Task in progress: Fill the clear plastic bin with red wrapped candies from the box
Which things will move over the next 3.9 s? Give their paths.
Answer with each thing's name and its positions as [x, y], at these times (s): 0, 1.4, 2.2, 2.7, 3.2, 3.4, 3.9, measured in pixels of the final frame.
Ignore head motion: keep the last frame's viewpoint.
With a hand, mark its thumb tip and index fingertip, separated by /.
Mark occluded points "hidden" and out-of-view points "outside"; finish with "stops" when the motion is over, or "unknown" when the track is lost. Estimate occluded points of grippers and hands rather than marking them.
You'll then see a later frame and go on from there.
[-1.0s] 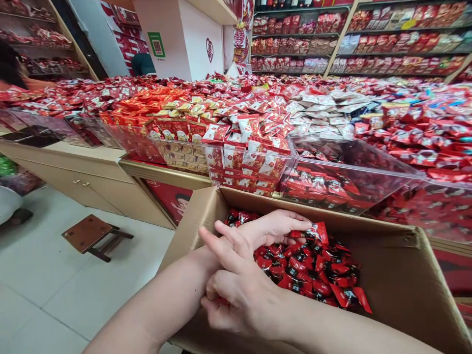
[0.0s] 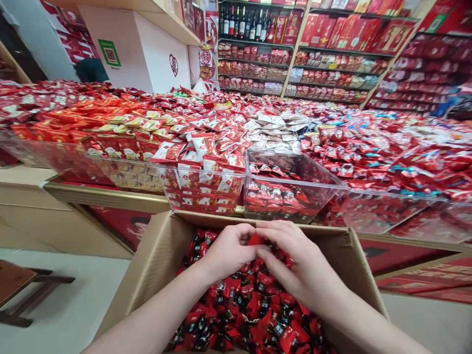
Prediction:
left hand: [270, 246]/[269, 239] [235, 201]/[234, 207] [237, 206]/[235, 216] [238, 208]/[237, 215] [239, 214]/[238, 219] [240, 219]/[243, 224] [264, 232]/[269, 235]
right hand: [261, 257]/[250, 237] [294, 156]/[293, 161] [285, 172]/[283, 171] [282, 161]/[274, 160] [276, 288]/[274, 287] [285, 284]/[282, 283] [273, 236]/[273, 238]

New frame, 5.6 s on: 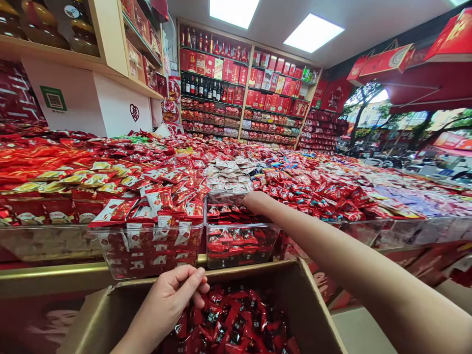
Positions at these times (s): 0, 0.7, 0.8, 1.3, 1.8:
right hand: [248, 206]/[246, 207] [244, 211]/[241, 212] [244, 210]/[241, 212] [218, 352]/[226, 353] [225, 346]/[222, 342]

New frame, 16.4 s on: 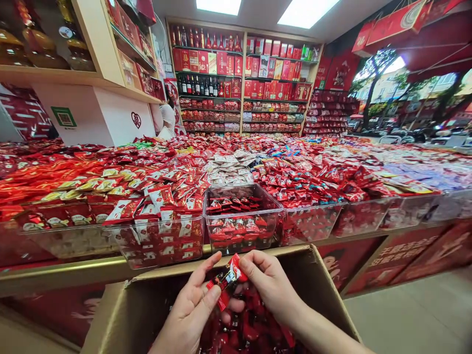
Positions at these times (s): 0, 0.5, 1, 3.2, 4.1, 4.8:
red and black wrapped candy: [227, 279] [220, 269] [236, 247] hidden hidden hidden
right hand: [240, 258]/[240, 272] [234, 288]/[233, 277] [246, 254]/[239, 255] [241, 345]/[242, 338] [237, 274]/[236, 291] [240, 276]/[235, 271]

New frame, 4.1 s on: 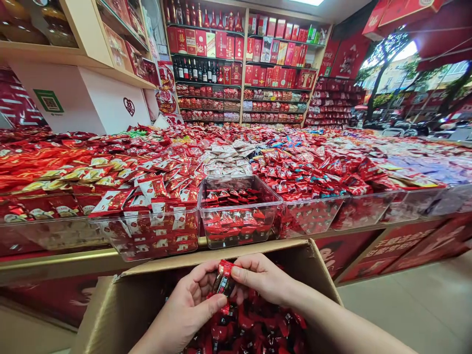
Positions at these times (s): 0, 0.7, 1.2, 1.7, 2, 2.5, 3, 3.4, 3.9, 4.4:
red and black wrapped candy: [224, 282] [219, 275] [220, 272] [236, 209] hidden hidden hidden hidden hidden hidden
left hand: [225, 294]/[224, 264] [214, 280]/[214, 255] [221, 283]/[213, 263] [214, 281]/[216, 272] [219, 281]/[220, 276] [223, 291]/[227, 289] [227, 297]/[231, 301] [230, 305]/[235, 306] [230, 310]/[236, 310] [228, 317]/[237, 313]
right hand: [231, 272]/[230, 287] [234, 273]/[230, 267] [226, 301]/[226, 276] [240, 219]/[238, 219] [226, 205]/[229, 202] [227, 219]/[228, 215] [227, 221]/[226, 212] [222, 228]/[217, 212] [225, 220]/[225, 216] [228, 222]/[228, 220]

